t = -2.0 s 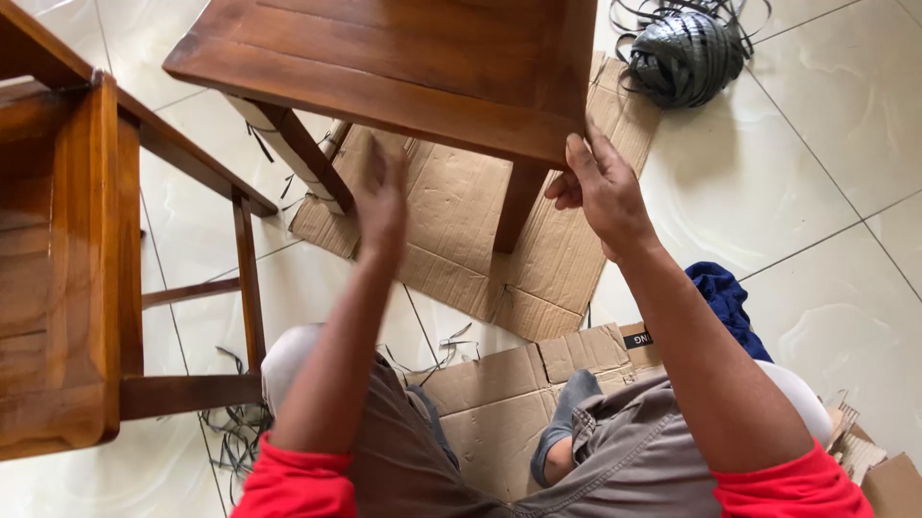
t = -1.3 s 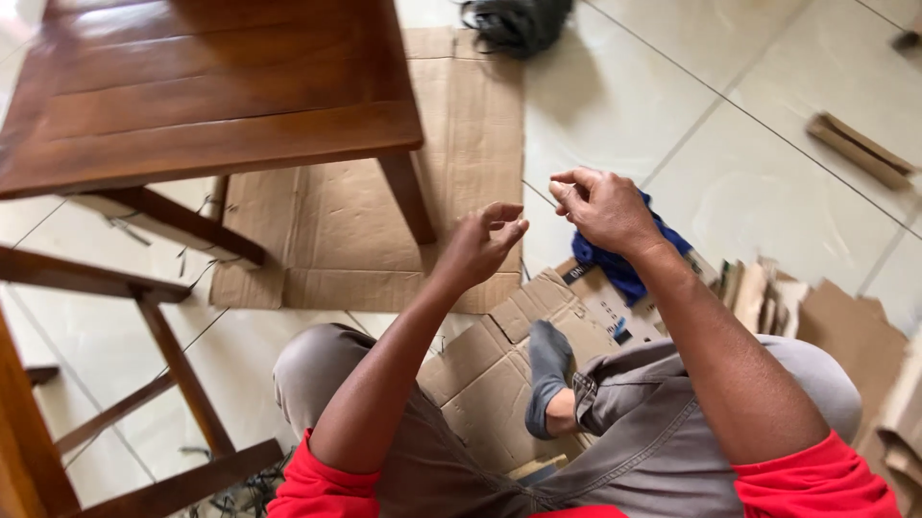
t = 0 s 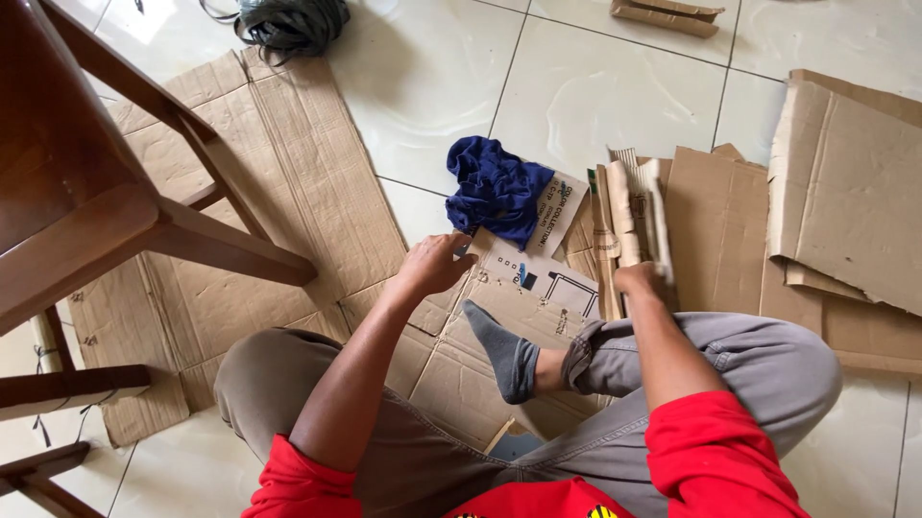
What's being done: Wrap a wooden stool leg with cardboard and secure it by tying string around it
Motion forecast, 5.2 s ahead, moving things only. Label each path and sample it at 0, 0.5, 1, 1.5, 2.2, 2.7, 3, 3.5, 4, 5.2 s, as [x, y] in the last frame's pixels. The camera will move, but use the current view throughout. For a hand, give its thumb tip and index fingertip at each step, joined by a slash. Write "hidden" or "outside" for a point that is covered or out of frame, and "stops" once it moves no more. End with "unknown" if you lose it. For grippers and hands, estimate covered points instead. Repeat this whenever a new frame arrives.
wide curved cardboard piece: [641, 230] [650, 230] [637, 219] [497, 187] [482, 192] [487, 189] [485, 179] [384, 220] [374, 243] [266, 268]
narrow folded cardboard strip: hidden hidden hidden [520, 226] [506, 264] [477, 276] [409, 242] stops
left hand: [472, 261]/[470, 246] [469, 265]/[468, 249] [467, 268]/[465, 255] [497, 270]/[494, 244] [477, 256]/[471, 246] [476, 269]/[473, 266] [488, 235]/[473, 221] [421, 228]/[417, 216] [390, 269]/[380, 247] [266, 283]/[267, 285]
right hand: [625, 278]/[645, 277] [648, 274]/[660, 274] [651, 250]/[659, 248] [549, 234]/[554, 234] [523, 228]/[522, 231] [531, 226]/[531, 228] [532, 222]/[532, 225] [422, 283]/[427, 282] [405, 256]/[402, 246] [285, 265]/[280, 235]

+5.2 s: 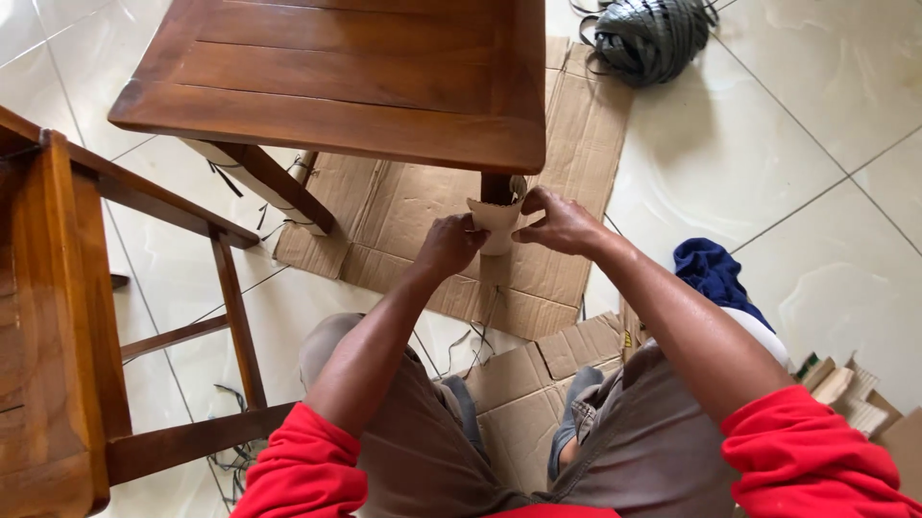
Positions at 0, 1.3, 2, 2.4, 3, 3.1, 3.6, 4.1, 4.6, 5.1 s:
short dark plastic string: [484, 328] [484, 328] [484, 328] [484, 328] [484, 328] [484, 328] [484, 328] [484, 328] [484, 328] [467, 319]
left hand: [485, 235]/[479, 235] [516, 223]/[484, 226] [496, 227]/[481, 201] [493, 228]/[477, 189] [496, 228]/[478, 190] [494, 228]/[475, 191] [481, 240]/[459, 204] [473, 263]/[461, 238] [456, 304]/[450, 283] [440, 334]/[434, 316]
right hand: [519, 237]/[526, 209] [525, 190]/[517, 191] [495, 214]/[512, 188] [495, 213]/[512, 184] [485, 214]/[508, 195] [485, 214]/[507, 193] [473, 228]/[510, 186] [516, 257]/[534, 237] [492, 335]/[491, 327] [478, 308]/[473, 309]

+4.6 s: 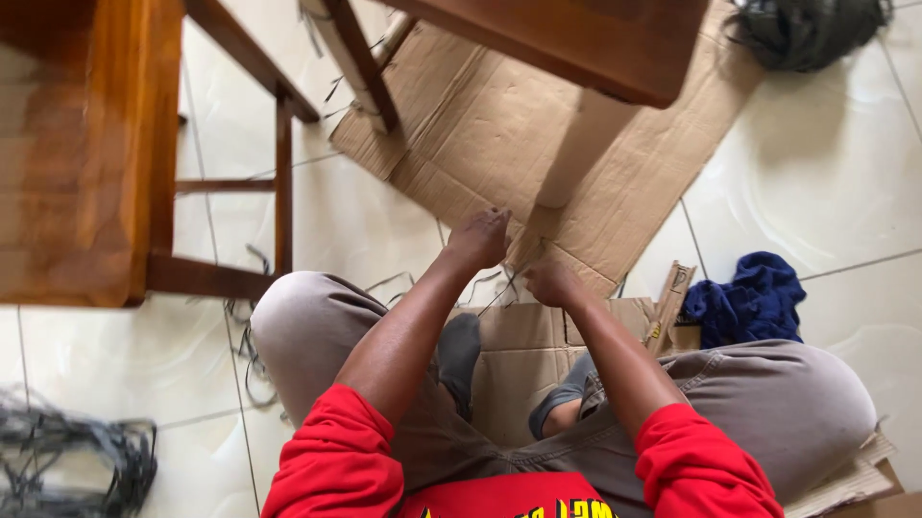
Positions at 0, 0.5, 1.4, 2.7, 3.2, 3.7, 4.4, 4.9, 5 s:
short dark plastic string: [507, 285] [504, 261] [548, 210] [611, 168] [610, 163] [599, 159] [565, 137] [577, 144] [577, 143]
left hand: [507, 237]/[506, 216] [481, 262]/[479, 244] [533, 209]/[532, 207] [582, 147]/[581, 98] [564, 149]/[574, 119] [565, 147]/[559, 119] [570, 147]/[574, 151] [575, 154]/[580, 153] [576, 157]/[581, 159]
right hand: [524, 283]/[524, 276] [520, 252]/[514, 253] [564, 217]/[557, 214] [579, 143]/[612, 121] [579, 135]/[604, 116] [578, 140]/[603, 127] [577, 132]/[605, 139] [607, 146]/[610, 130] [603, 159]/[601, 144]

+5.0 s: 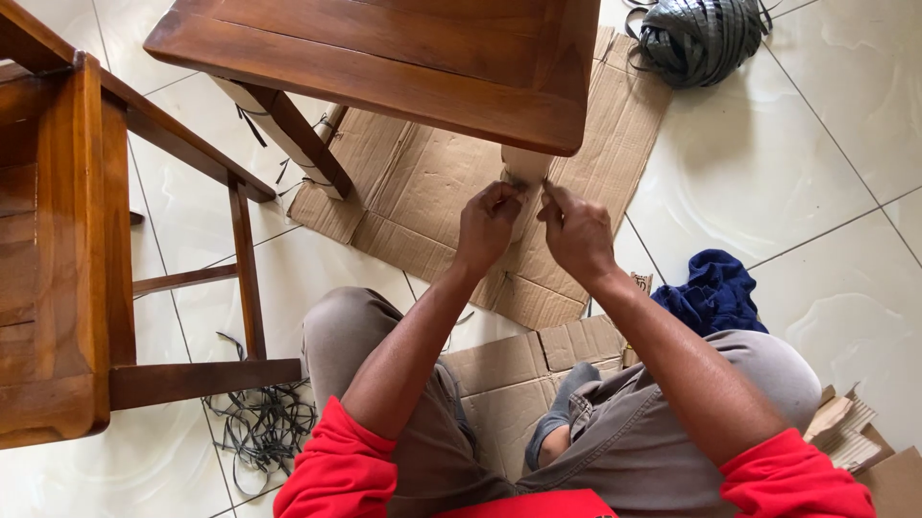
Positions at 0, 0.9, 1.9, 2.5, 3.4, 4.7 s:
short dark plastic string: [521, 183] [525, 202] [522, 199] [520, 194] stops
right hand: [543, 199]/[540, 185] [546, 242]/[537, 235] [531, 205]/[522, 195] [539, 203]/[533, 203] [532, 203]/[531, 196] [536, 198]/[531, 195]

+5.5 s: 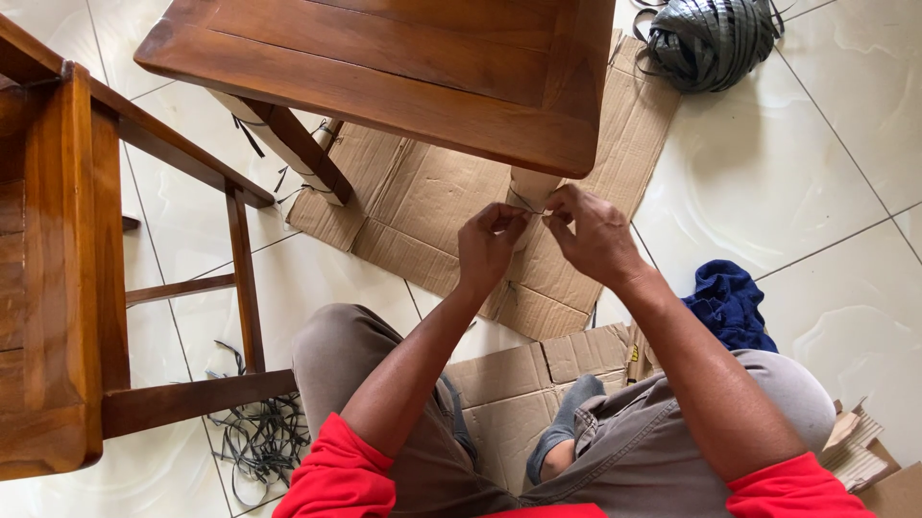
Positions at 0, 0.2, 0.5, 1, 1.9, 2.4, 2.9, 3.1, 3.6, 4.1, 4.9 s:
left hand: [527, 220]/[524, 217] [521, 217]/[521, 214] [523, 220]/[528, 218] [531, 223]/[539, 228] [524, 231]/[533, 232] [527, 231]/[533, 234] [528, 209]/[531, 204] [525, 213]/[541, 200] stops
right hand: [550, 219]/[549, 205] [562, 208]/[557, 200] [558, 194]/[557, 191] [554, 180]/[560, 188] [553, 210]/[546, 196] [540, 213]/[535, 200] [537, 206]/[534, 201] [543, 205]/[540, 203] [549, 212]/[546, 208] stops

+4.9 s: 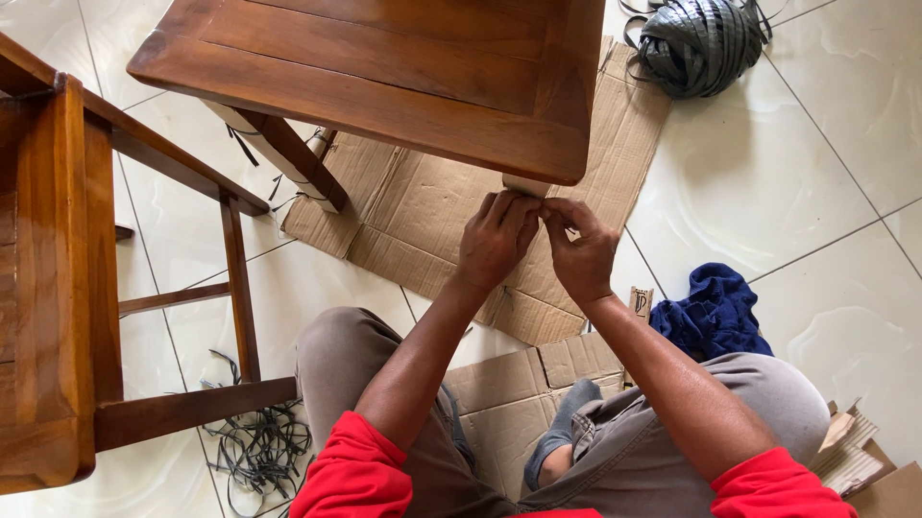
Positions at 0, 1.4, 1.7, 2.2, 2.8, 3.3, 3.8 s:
short dark plastic string: [540, 204] [538, 201] [537, 203] [539, 200] [531, 200] [522, 197] [522, 197]
left hand: [526, 209]/[538, 206] [530, 212]/[533, 207] [529, 213]/[533, 207] [520, 212]/[524, 203] [519, 212]/[524, 203] [502, 220]/[505, 213] [470, 256]/[469, 247]
right hand: [546, 208]/[546, 203] [540, 215]/[541, 208] [544, 214]/[544, 208] [561, 204]/[574, 200] [540, 228]/[540, 223] [523, 266]/[523, 260] [518, 306]/[508, 298]

